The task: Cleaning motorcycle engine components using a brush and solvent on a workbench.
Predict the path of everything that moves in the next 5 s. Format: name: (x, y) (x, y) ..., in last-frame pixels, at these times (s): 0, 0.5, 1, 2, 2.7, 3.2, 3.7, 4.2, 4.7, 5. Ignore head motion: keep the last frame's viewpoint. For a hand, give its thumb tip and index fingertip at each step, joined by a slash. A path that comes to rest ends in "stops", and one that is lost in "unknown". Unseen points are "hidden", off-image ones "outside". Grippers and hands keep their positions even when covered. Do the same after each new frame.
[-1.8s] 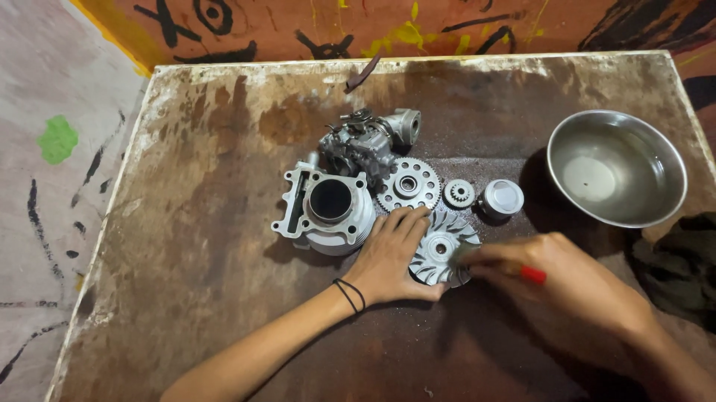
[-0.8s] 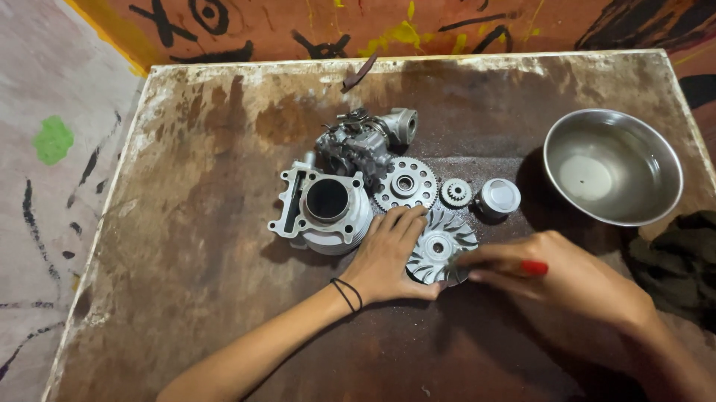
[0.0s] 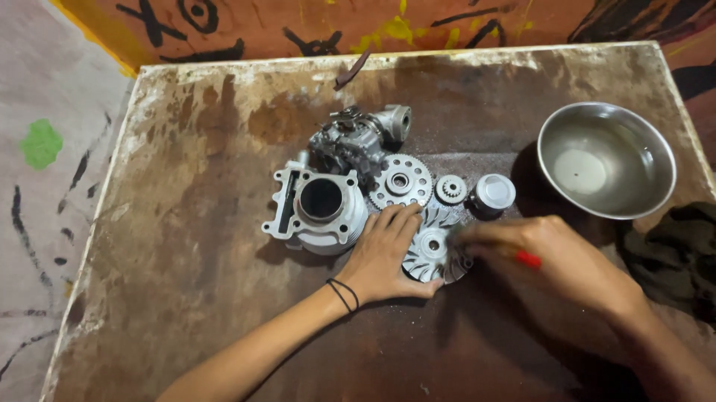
red-tipped cleaning brush: (496, 249) (500, 257) (496, 268) (492, 285) (491, 275) (491, 254) (495, 268) (493, 264) (499, 248) (497, 265)
left hand: (436, 286)/(415, 220) (435, 286)/(416, 219) (433, 287)/(413, 220) (434, 286)/(415, 218) (430, 292)/(431, 212) (438, 285)/(437, 213) (437, 292)/(427, 205) (437, 288)/(417, 198) stops
right hand: (479, 264)/(458, 245) (482, 271)/(462, 251) (477, 278)/(455, 262) (470, 295)/(450, 283) (468, 285)/(450, 271) (472, 272)/(454, 254) (470, 288)/(451, 274) (474, 273)/(454, 253) (472, 267)/(453, 246) (471, 277)/(450, 258)

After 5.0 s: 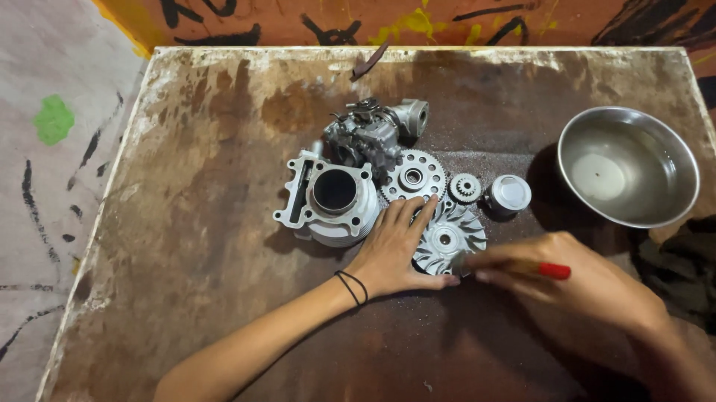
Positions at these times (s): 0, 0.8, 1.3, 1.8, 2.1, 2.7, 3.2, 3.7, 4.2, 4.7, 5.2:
red-tipped cleaning brush: (515, 267) (502, 262) (505, 262) (504, 274) (500, 279) (507, 255) (504, 276) (496, 291) (499, 259) (500, 280) (500, 271)
right hand: (487, 278)/(465, 257) (484, 275)/(466, 251) (476, 278)/(459, 257) (485, 277)/(464, 256) (484, 283)/(464, 263) (492, 271)/(476, 251) (485, 288)/(468, 269) (476, 295)/(459, 275) (478, 276)/(464, 252) (495, 292)/(468, 260) (493, 278)/(470, 253)

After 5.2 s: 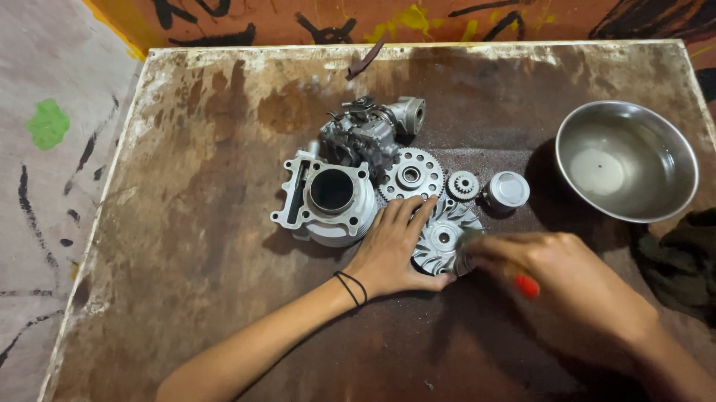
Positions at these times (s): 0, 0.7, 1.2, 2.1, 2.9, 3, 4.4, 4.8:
red-tipped cleaning brush: (501, 268) (508, 264) (506, 274) (508, 271) (505, 257) (503, 273) (514, 249) (509, 259)
left hand: (447, 283)/(429, 197) (435, 272)/(439, 200) (445, 276)/(447, 202) (448, 268)/(442, 192) stops
right hand: (494, 275)/(471, 250) (489, 272)/(472, 254) (476, 286)/(460, 271) (489, 279)/(470, 261) (483, 277)/(466, 259) (485, 278)/(469, 260) (487, 262)/(473, 242) (492, 272)/(474, 258)

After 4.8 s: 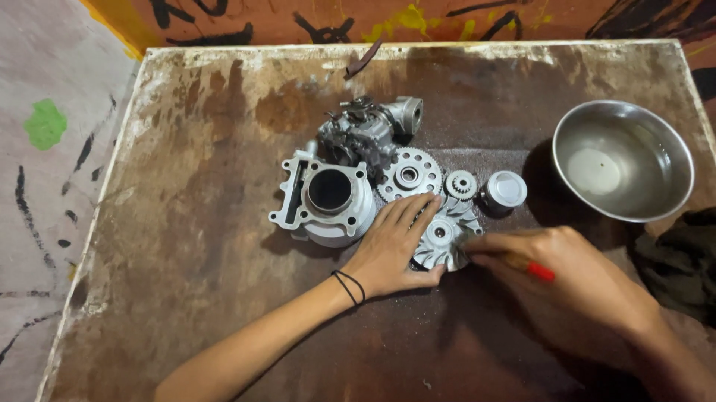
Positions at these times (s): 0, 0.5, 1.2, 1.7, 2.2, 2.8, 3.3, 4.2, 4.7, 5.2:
red-tipped cleaning brush: (507, 259) (502, 269) (500, 267) (497, 287) (498, 290) (508, 275) (508, 257) (494, 269) (499, 256) (506, 270)
right hand: (490, 272)/(472, 258) (484, 281)/(466, 263) (483, 275)/(465, 258) (470, 296)/(453, 279) (487, 294)/(464, 268) (484, 279)/(470, 263) (488, 267)/(470, 245) (474, 281)/(457, 262) (474, 270)/(459, 249) (485, 277)/(465, 258)

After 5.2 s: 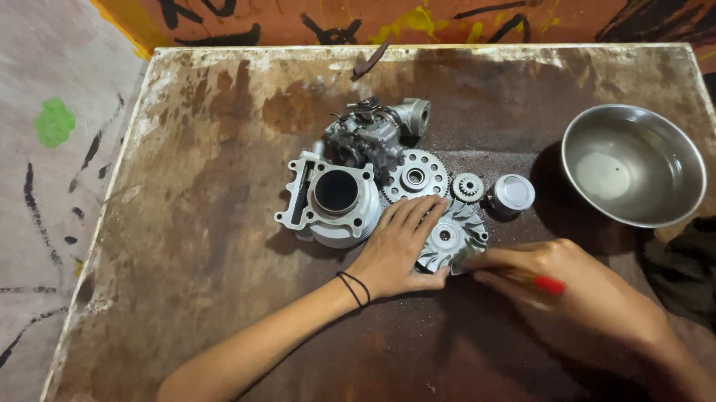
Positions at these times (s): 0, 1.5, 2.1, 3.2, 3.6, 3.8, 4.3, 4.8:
red-tipped cleaning brush: (511, 274) (502, 277) (499, 283) (506, 256) (505, 265) (507, 259) (515, 277) (515, 263)
right hand: (490, 281)/(470, 261) (487, 280)/(468, 253) (479, 281)/(462, 262) (484, 267)/(470, 242) (490, 273)/(472, 246) (483, 271)/(470, 252) (489, 280)/(473, 265) (491, 269)/(478, 251)

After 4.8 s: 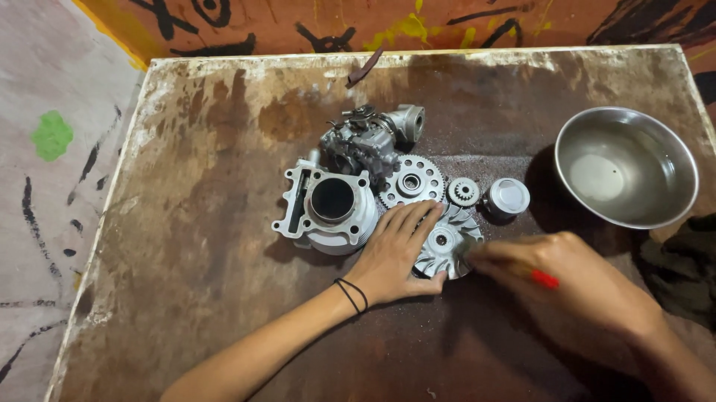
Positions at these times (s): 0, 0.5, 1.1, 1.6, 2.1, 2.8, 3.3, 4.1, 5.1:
red-tipped cleaning brush: (511, 267) (507, 266) (509, 257) (503, 285) (504, 277) (510, 268) (507, 274) (504, 262) (659, 180)
right hand: (488, 273)/(475, 256) (481, 280)/(466, 259) (483, 277)/(467, 259) (478, 292)/(458, 277) (485, 282)/(469, 265) (487, 280)/(473, 266) (484, 273)/(469, 249) (485, 271)/(468, 248) (625, 166)/(622, 155)

